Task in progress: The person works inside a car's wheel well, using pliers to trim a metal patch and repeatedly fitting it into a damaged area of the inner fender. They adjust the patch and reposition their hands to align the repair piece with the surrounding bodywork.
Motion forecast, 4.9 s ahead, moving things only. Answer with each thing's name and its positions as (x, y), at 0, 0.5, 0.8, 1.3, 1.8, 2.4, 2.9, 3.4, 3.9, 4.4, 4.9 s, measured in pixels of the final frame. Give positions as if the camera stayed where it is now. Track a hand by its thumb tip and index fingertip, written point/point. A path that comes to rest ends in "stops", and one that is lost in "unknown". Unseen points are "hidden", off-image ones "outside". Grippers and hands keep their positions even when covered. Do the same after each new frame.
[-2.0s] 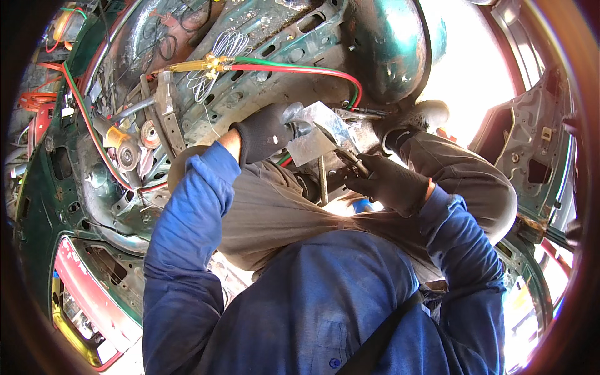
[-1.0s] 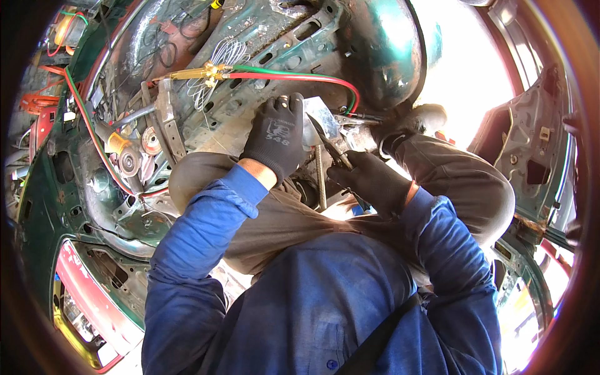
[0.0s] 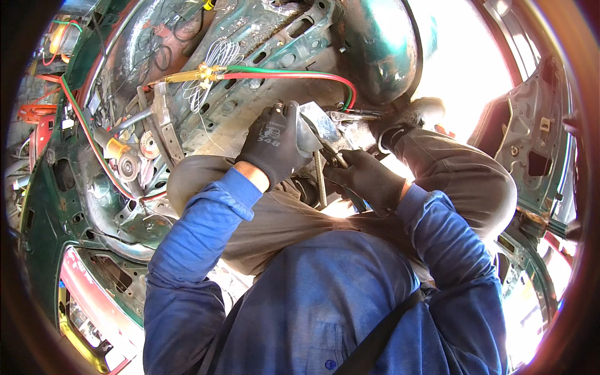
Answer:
curved sheet metal patch: (320, 119) (320, 123) (322, 123) (323, 124) (323, 122) (332, 58) (322, 67) (291, 62) (279, 39) (262, 14) (363, 41)
tin snips: (332, 154) (333, 157) (334, 158) (334, 156) (331, 154) (340, 177) stops
locking pliers: (354, 115) (354, 115) (354, 115) (354, 115) (354, 115) (354, 115) (354, 115) (340, 120) (371, 89) (396, 82) (519, 29)
sheet metal offcut: (307, 137) (309, 141) (310, 141) (307, 142) (311, 154) (299, 111) hidden hidden hidden hidden hidden
left hand: (305, 149)/(290, 104) (310, 153)/(292, 106) (311, 154)/(294, 102) (318, 162)/(291, 89) (316, 116)/(316, 118) (319, 53)/(319, 51) (285, 66)/(299, 63) (270, 51)/(282, 48) (263, 35)/(266, 29) (262, 16)/(276, 4) (374, 32)/(368, 48)
right hand: (327, 175)/(333, 175) (322, 174)/(328, 176) (322, 175)/(326, 177) (327, 170)/(327, 160) (337, 169)/(342, 160) (344, 169)/(356, 163) (357, 127)/(359, 118) (358, 124)/(357, 117) (371, 104)/(376, 94) (406, 38)/(352, 71) (532, 28)/(448, 4)

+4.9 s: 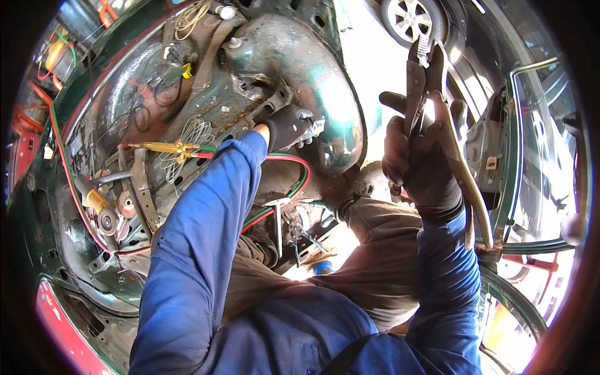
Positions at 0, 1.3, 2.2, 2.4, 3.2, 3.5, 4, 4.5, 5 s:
curved sheet metal patch: (314, 127) (309, 121) (149, 123) (78, 150) (143, 184) (142, 179) (146, 176) (141, 178) (146, 171)
locking pliers: (433, 117) (408, 132) (303, 221) (313, 207) hidden hidden hidden hidden hidden
metal-handled body hammer: (278, 221) (278, 221) (278, 221) (278, 221) (285, 195) (190, 174) (143, 155) (150, 159) (145, 156)
left hand: (323, 119)/(318, 132) (317, 119)/(315, 125) (138, 138)/(145, 115) (70, 188)/(72, 167) (139, 189)/(140, 185) (139, 183)/(138, 181) (143, 180)/(141, 180) (139, 183)/(140, 183) (140, 177)/(143, 181)
right hand: (457, 101)/(379, 100) (431, 104)/(373, 116) (305, 220)/(314, 204) (286, 220)/(294, 209) (294, 210)/(297, 206) (208, 189)/(201, 176) (160, 169)/(157, 156) (166, 172)/(170, 159) (160, 168)/(156, 153)

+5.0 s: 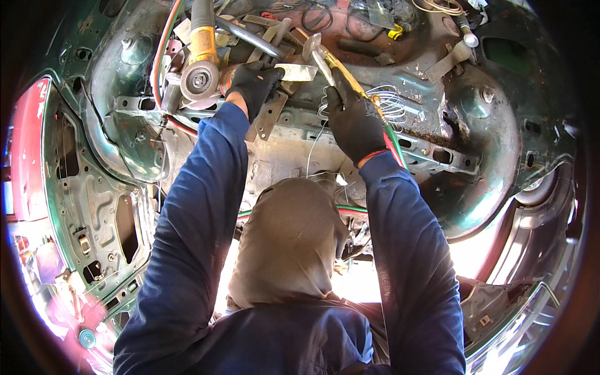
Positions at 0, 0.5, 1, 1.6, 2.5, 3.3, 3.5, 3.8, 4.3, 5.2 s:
curved sheet metal patch: (297, 72) (299, 70) (303, 71) (303, 69) (296, 64) (300, 44) (315, 33) (386, 20) (435, 79) (475, 158)
metal-handled body hammer: (321, 62) (320, 68) (321, 69) (329, 65) (322, 73) (369, 219) (373, 224) (370, 230) (377, 229) (382, 246)
left hand: (284, 71)/(281, 77) (284, 70)/(284, 73) (292, 65)/(284, 74) (290, 63)/(282, 65) (290, 93)/(293, 81) (276, 68)/(282, 58) (302, 66)/(309, 51) (370, 55)/(388, 43) (469, 147)/(474, 154) (470, 176)/(474, 171)
right hand: (329, 94)/(336, 74) (328, 98)/(333, 79) (329, 99)/(335, 79) (336, 98)/(342, 89) (323, 105)/(331, 88) (368, 231)/(373, 220) (371, 233)/(374, 222) (370, 230)/(374, 221) (353, 243)/(356, 239) (382, 239)/(380, 242)

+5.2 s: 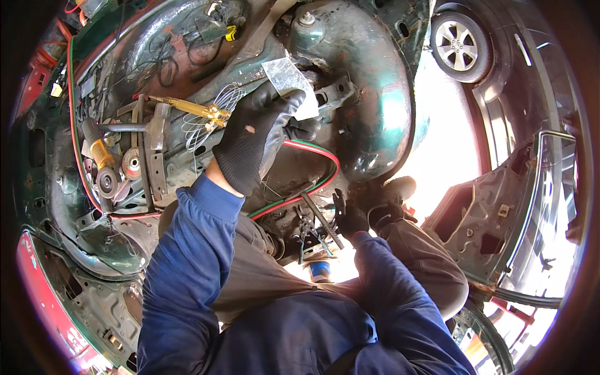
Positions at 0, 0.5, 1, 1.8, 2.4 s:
curved sheet metal patch: (292, 86) (309, 86) (321, 91) (339, 114) (333, 128)
locking pliers: (341, 208) (516, 220) (397, 165) (380, 177) (369, 179)
left hand: (298, 105)/(307, 95) (310, 105)/(319, 87) (317, 111)/(326, 99) (335, 137)/(343, 124) (332, 149)/(336, 137)
right hand: (338, 207)/(343, 210) (496, 235)/(485, 170) (386, 201)/(377, 156) (385, 198)/(380, 161) (374, 197)/(364, 166)

